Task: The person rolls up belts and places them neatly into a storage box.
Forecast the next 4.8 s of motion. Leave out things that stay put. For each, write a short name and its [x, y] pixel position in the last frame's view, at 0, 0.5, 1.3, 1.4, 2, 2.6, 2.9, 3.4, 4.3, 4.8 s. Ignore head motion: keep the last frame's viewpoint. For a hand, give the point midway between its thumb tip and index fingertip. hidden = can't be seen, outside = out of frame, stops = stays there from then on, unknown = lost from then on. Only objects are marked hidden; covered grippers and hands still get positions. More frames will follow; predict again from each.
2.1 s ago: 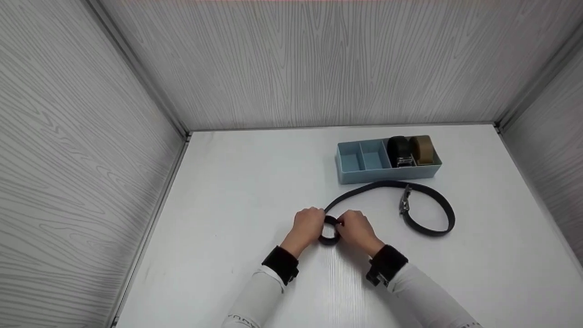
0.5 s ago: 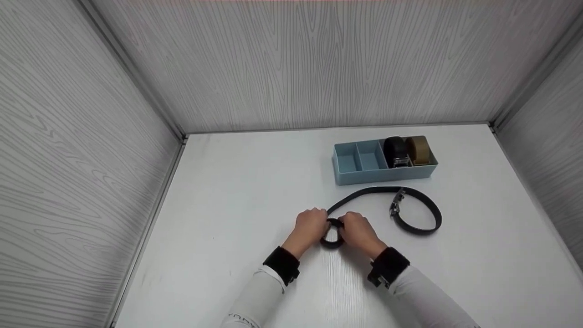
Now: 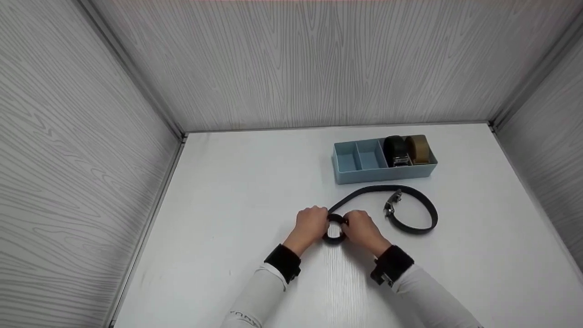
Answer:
right hand: [339, 222] [338, 221] [339, 222] [341, 222] [345, 210] [401, 215] [427, 214] unknown

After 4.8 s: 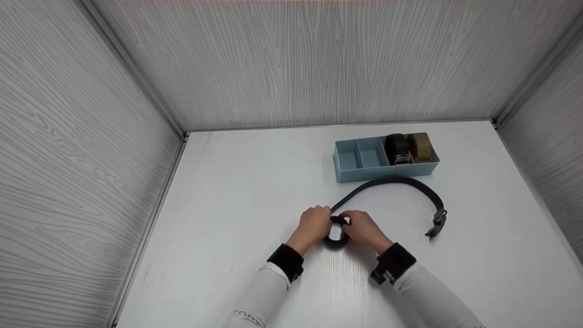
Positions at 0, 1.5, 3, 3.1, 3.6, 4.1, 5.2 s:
black belt with metal buckle: [357, 190] [353, 196] [349, 214] [348, 216] stops

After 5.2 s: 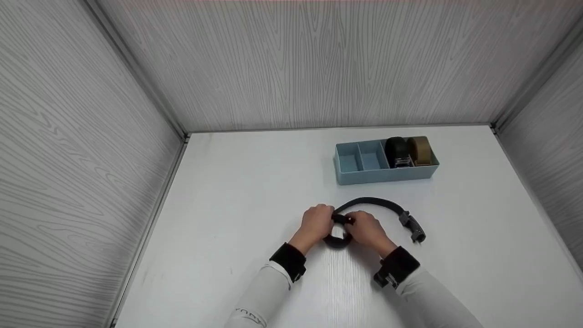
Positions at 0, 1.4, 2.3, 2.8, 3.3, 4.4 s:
black belt with metal buckle: [343, 219] [347, 219] [349, 221] [353, 218] [356, 215] [352, 202]
left hand: [325, 215] [330, 211] [330, 213] [331, 213] [332, 211] [332, 196]
right hand: [340, 218] [346, 222] [368, 209] [371, 212] [364, 218] [354, 206]

